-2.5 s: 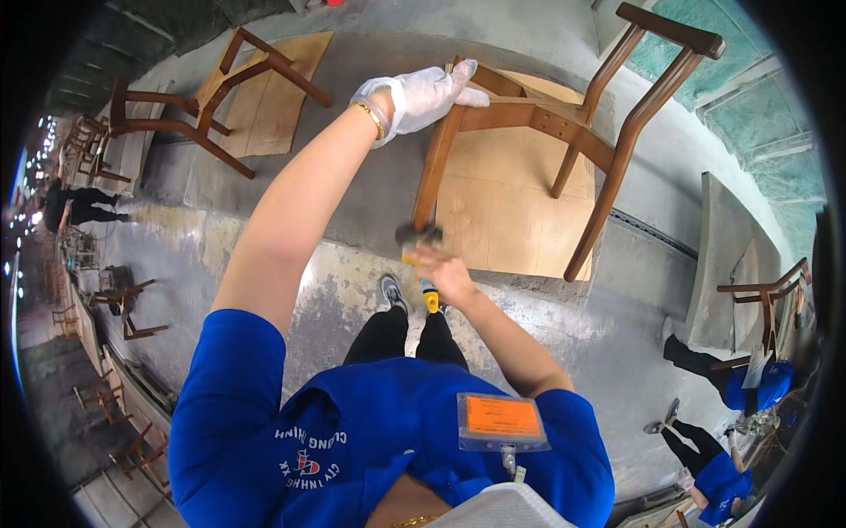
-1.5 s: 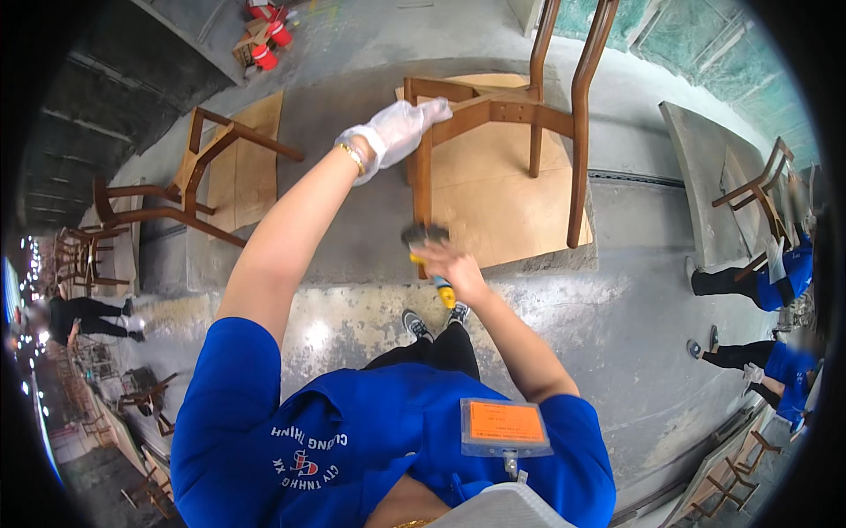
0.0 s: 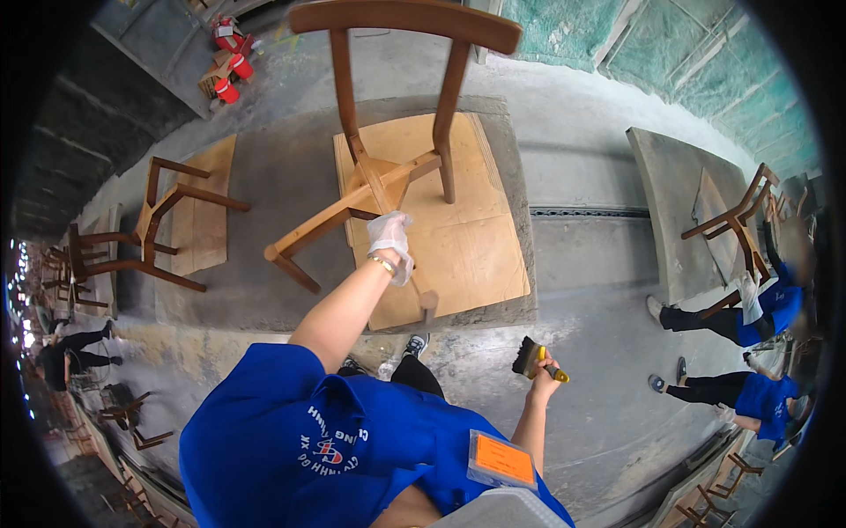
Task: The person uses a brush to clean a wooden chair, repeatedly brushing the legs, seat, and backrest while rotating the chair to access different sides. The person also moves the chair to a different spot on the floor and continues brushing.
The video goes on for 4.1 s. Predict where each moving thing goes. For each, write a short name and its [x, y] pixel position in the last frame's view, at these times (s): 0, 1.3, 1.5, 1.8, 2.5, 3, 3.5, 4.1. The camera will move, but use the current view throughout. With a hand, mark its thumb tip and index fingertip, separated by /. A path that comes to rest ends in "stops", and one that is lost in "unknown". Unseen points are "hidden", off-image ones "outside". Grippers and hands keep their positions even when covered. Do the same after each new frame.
brown wooden chair frame: [381, 185] [372, 210] [371, 194] [370, 170] [367, 167] [369, 163] [360, 170] [375, 164]
yellow-handled paintbrush: [538, 362] [535, 315] [508, 292] [510, 311] [519, 217] [530, 218] [505, 201] [499, 237]
left hand: [405, 217]/[400, 223] [315, 300]/[306, 272] [306, 280]/[300, 246] [299, 236]/[300, 217] [303, 220]/[303, 194] [294, 204]/[308, 192] [308, 199]/[313, 179] [300, 196]/[306, 181]
right hand: [535, 363]/[540, 364] [541, 325]/[549, 336] [514, 312]/[524, 320] [521, 293]/[526, 296] [524, 241]/[531, 251] [531, 229]/[540, 238] [511, 236]/[505, 237] [504, 261]/[500, 258]

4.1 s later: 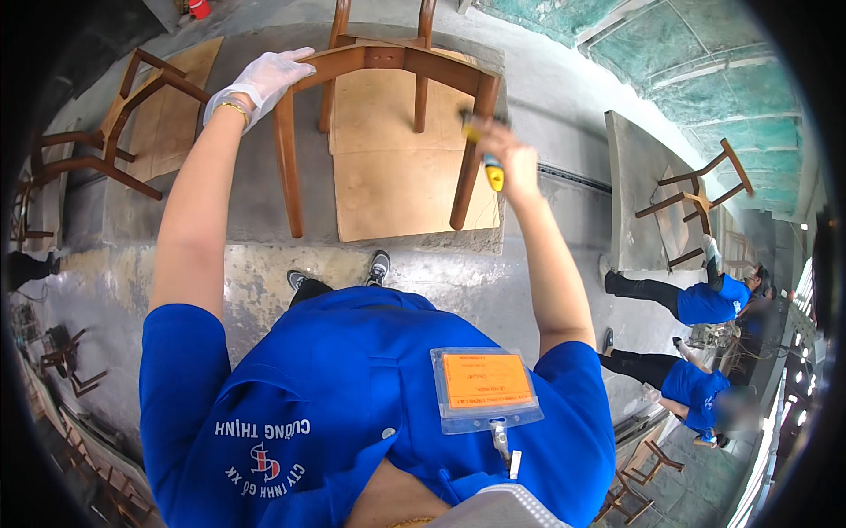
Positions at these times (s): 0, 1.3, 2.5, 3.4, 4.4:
brown wooden chair frame: [383, 55] [393, 53] [377, 44] [376, 50] [350, 50]
yellow-handled paintbrush: [482, 143] [521, 86] [376, 86] [312, 222] [308, 248]
left hand: [305, 68]/[310, 61] [316, 71]/[319, 56] [295, 49]/[310, 58] [292, 35]/[315, 72] [307, 27]/[332, 56]
right hand: [483, 165]/[480, 161] [511, 113]/[511, 114] [374, 98]/[387, 103] [316, 227]/[320, 228] [309, 254]/[304, 255]

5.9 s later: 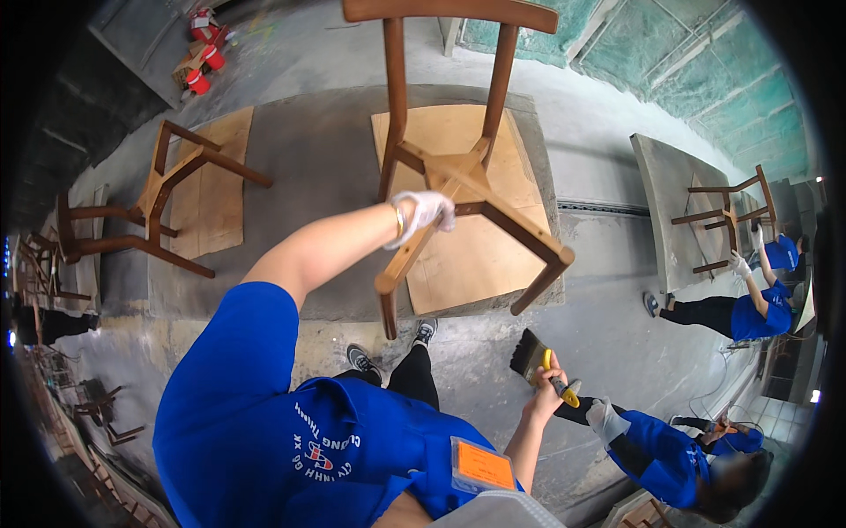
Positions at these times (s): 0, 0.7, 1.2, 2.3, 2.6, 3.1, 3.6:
brown wooden chair frame: [456, 178] [422, 166] [420, 155] [411, 151] stops
yellow-handled paintbrush: [543, 363] [570, 324] [549, 311] [539, 256] [541, 240] [546, 228] [477, 187]
left hand: [452, 221]/[448, 223] [461, 191]/[465, 194] [402, 210]/[382, 214] [372, 203]/[363, 214] [371, 199]/[365, 209] [379, 203]/[370, 214] [379, 203]/[370, 214]
right hand: [539, 368]/[544, 376] [563, 333]/[569, 337] [546, 313]/[555, 317] [540, 261]/[546, 271] [539, 241]/[544, 249] [538, 238]/[537, 249] [466, 198]/[468, 210]

